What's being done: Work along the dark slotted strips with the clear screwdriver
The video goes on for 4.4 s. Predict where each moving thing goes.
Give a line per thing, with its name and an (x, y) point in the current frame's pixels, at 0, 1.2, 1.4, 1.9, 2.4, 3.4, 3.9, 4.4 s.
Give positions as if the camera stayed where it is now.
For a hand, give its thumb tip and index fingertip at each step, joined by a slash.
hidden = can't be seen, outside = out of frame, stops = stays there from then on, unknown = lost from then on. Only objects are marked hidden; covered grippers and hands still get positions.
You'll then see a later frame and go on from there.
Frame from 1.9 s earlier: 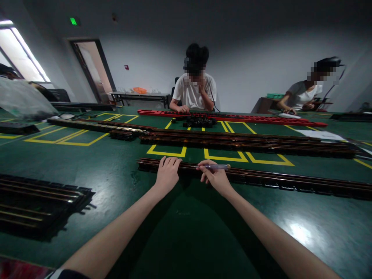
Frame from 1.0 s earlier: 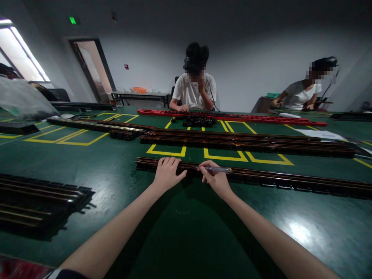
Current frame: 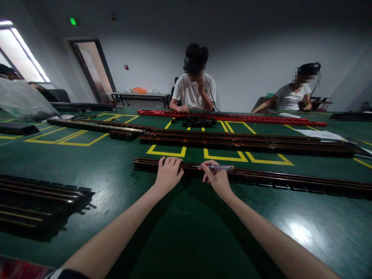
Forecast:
long dark slotted strip with metal rods: (252, 177) (248, 177) (248, 177) (248, 176) (247, 176) (245, 176) stops
left hand: (181, 167)/(183, 161) (182, 170)/(183, 162) (184, 169)/(183, 162) (185, 170)/(182, 162) (186, 168)/(181, 162) (178, 167)/(182, 161) (173, 167)/(183, 161) (186, 169)/(181, 162)

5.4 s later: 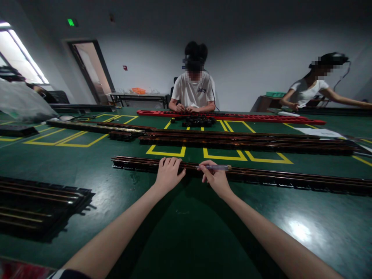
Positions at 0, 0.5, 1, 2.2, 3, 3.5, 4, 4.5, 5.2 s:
long dark slotted strip with metal rods: (242, 174) (241, 175) (239, 174) (237, 174) (237, 174) (235, 174) (233, 174) stops
left hand: (184, 168)/(182, 161) (183, 168)/(181, 161) (179, 167)/(181, 161) (185, 169)/(182, 161) (185, 168)/(181, 162) (180, 167)/(182, 161) (174, 167)/(181, 161) stops

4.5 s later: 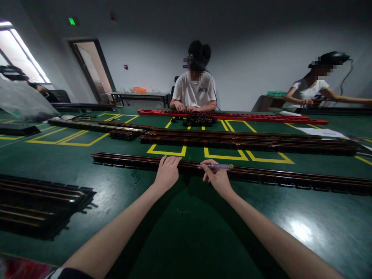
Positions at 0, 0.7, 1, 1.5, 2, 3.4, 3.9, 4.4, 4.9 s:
left hand: (173, 167)/(182, 159) (176, 167)/(182, 159) (183, 169)/(182, 160) (187, 168)/(182, 161) (187, 168)/(181, 161) (178, 166)/(183, 160) (175, 166)/(182, 160) (182, 168)/(184, 161) (187, 168)/(182, 161)

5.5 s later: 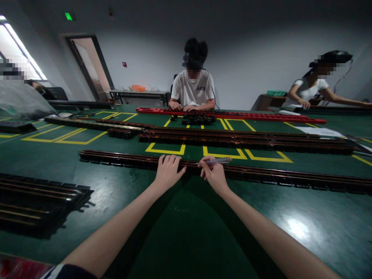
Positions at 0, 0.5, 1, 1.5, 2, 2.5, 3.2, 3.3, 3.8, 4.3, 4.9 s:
long dark slotted strip with metal rods: (227, 172) (225, 171) (221, 171) (218, 171) (218, 171) (218, 171) (217, 171) (216, 171) (211, 170) (206, 169) (204, 169)
left hand: (184, 166)/(181, 159) (180, 165)/(182, 159) (175, 165)/(181, 159) (173, 165)/(182, 158) (179, 166)/(183, 159) (187, 168)/(181, 159) (184, 166)/(181, 159) (182, 166)/(181, 159) (178, 165)/(182, 159) (175, 165)/(182, 159) (173, 165)/(183, 159)

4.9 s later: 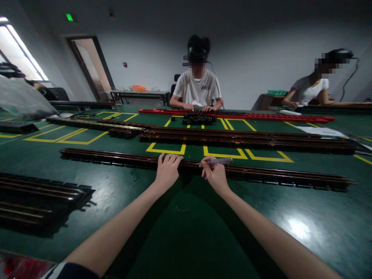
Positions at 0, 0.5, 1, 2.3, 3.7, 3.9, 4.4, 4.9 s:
left hand: (174, 165)/(184, 159) (175, 164)/(184, 159) (180, 166)/(183, 160) (184, 167)/(182, 160) (187, 167)/(182, 160) (187, 167)/(182, 159) (186, 166)/(182, 160) (184, 166)/(183, 160)

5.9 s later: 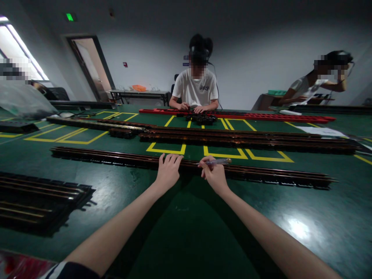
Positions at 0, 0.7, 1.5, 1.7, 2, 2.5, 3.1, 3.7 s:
left hand: (174, 166)/(183, 158) (174, 166)/(183, 159) (184, 167)/(184, 159) stops

